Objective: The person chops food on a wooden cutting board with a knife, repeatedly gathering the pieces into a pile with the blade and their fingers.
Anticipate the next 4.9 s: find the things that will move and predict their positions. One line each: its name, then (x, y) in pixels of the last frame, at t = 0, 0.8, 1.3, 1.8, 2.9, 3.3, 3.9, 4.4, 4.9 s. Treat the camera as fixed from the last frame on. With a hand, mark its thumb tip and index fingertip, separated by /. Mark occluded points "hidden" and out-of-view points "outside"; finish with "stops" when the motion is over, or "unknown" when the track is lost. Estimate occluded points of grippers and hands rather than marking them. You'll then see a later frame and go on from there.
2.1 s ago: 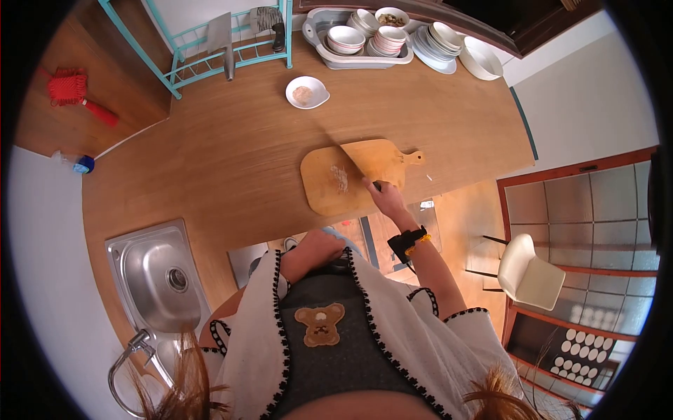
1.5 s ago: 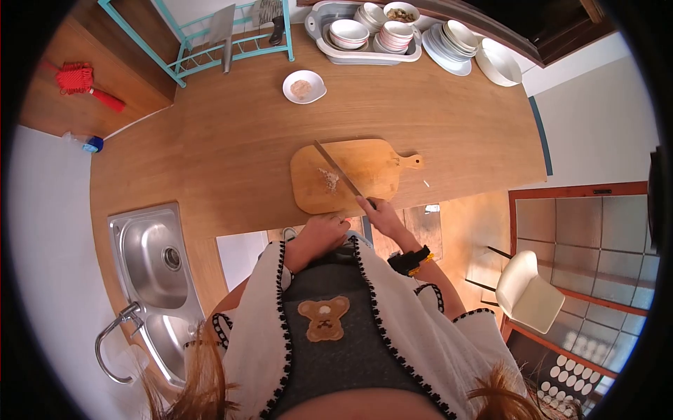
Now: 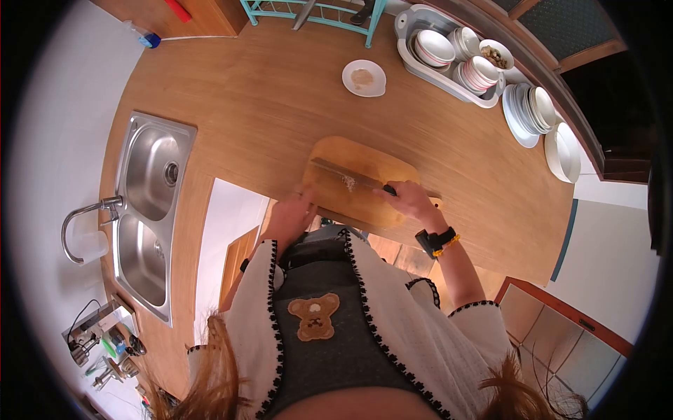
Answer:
kitchen knife with black handle: (355, 176) (335, 173) (333, 170) (320, 167) (321, 159) (319, 161) (317, 165) (316, 167) (311, 171)
left hand: (314, 210)/(313, 193) (338, 228)/(357, 193) (336, 221)/(354, 194) (325, 223)/(339, 191) (317, 216)/(331, 190) (320, 217)/(335, 196) (327, 230)/(348, 215) (323, 228)/(342, 213) (320, 224)/(336, 204)
right hand: (376, 193)/(392, 200) (355, 198)/(369, 209) (355, 194)/(369, 199) (343, 190)/(356, 195) (334, 190)/(337, 193) (332, 194)/(337, 196) (335, 209)/(327, 187) (331, 209)/(324, 189) (326, 208)/(325, 195)

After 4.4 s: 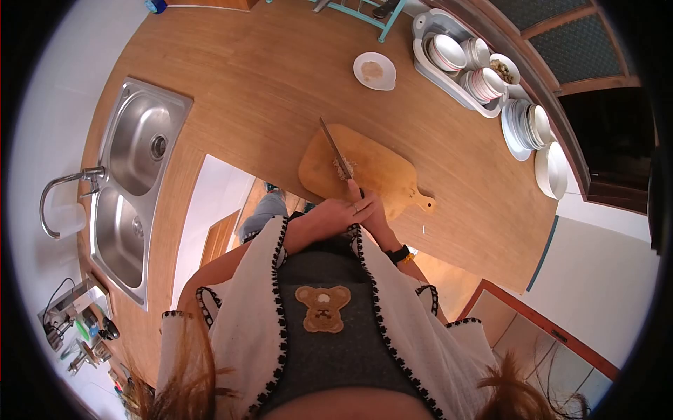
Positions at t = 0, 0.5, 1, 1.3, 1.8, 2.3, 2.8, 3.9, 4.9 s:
left hand: (349, 220)/(372, 206) (346, 215)/(366, 196) (330, 209)/(343, 183) (330, 207)/(342, 183) (334, 219)/(347, 172) (335, 218)/(345, 170) (336, 210)/(352, 179) (351, 213)/(371, 186) (346, 224)/(364, 192)
right hand: (351, 200)/(347, 180) (347, 199)/(345, 186) (351, 194)/(353, 193) (351, 194)/(352, 189) (354, 189)/(352, 184) (349, 180)/(365, 192) (352, 178)/(364, 189) (355, 176)/(370, 187) (343, 200)/(348, 193)

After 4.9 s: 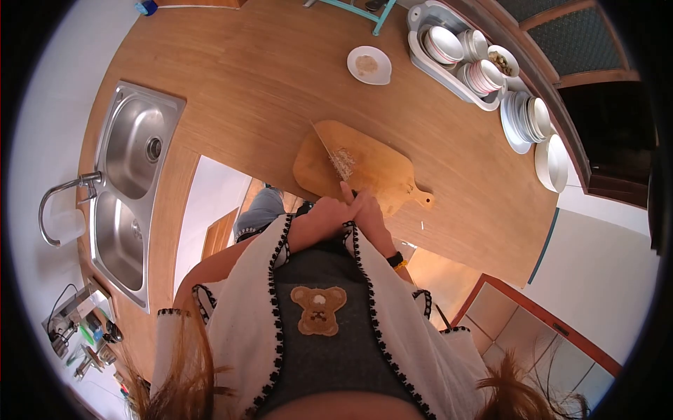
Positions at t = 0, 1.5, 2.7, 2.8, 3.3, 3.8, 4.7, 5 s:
left hand: (345, 222)/(362, 188) (341, 213)/(351, 194) (331, 211)/(342, 184) (331, 212)/(343, 185) (337, 208)/(345, 186) (337, 213)/(340, 192) (339, 209)/(342, 180) (343, 203)/(345, 172)
right hand: (341, 198)/(346, 190) (340, 190)/(338, 203) (346, 193)/(357, 198) (348, 191)/(358, 198) (354, 185)/(353, 185) (350, 187)/(356, 195) (354, 183)/(364, 188) (353, 181)/(364, 187)

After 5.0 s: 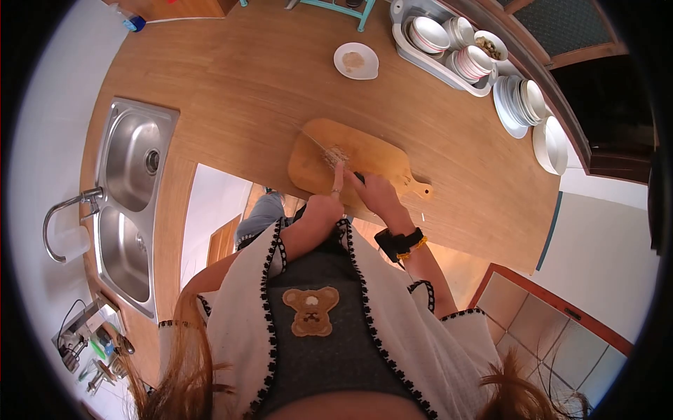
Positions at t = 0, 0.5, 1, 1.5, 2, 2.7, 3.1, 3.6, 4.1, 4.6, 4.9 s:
left hand: (339, 200)/(338, 169) (338, 199)/(336, 162) (331, 207)/(330, 202) (338, 221)/(336, 220) (335, 221)/(332, 221) (329, 220)/(327, 221) (326, 220)/(326, 219) (325, 219)/(324, 218) stops
right hand: (347, 178)/(359, 183) (347, 174)/(363, 181) (351, 165)/(362, 179) (354, 169)/(364, 187) (343, 177)/(350, 193) (345, 181)/(345, 194) (343, 183)/(346, 193) (333, 186)/(339, 195) (333, 188)/(337, 194) (340, 185)/(338, 196) (341, 186)/(338, 200)

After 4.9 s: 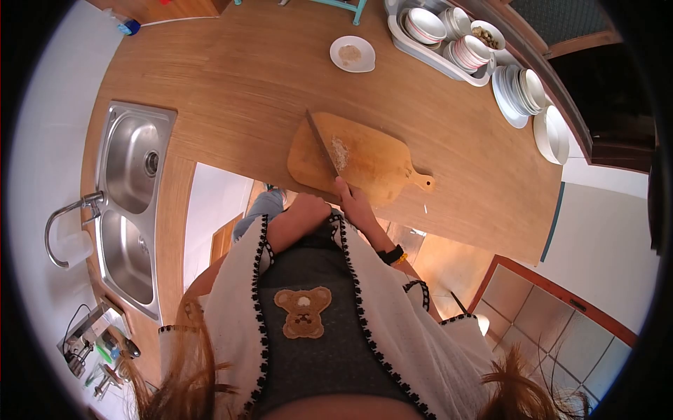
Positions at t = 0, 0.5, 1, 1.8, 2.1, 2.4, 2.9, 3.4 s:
kitchen knife with black handle: (326, 153) (339, 153) (344, 146) (343, 142) (343, 138) (345, 135) (355, 132) (336, 152)
left hand: (322, 213)/(321, 211) (326, 211)/(326, 203) (338, 203)/(352, 167) (333, 209)/(333, 206) (328, 211)/(328, 210) (327, 213)/(326, 212) stops
right hand: (339, 180)/(337, 194) (348, 181)/(349, 190) (355, 180)/(354, 182) (358, 165)/(364, 184) (360, 161)/(367, 178) (363, 154)/(370, 174) (365, 148)/(374, 167) (357, 173)/(371, 187)

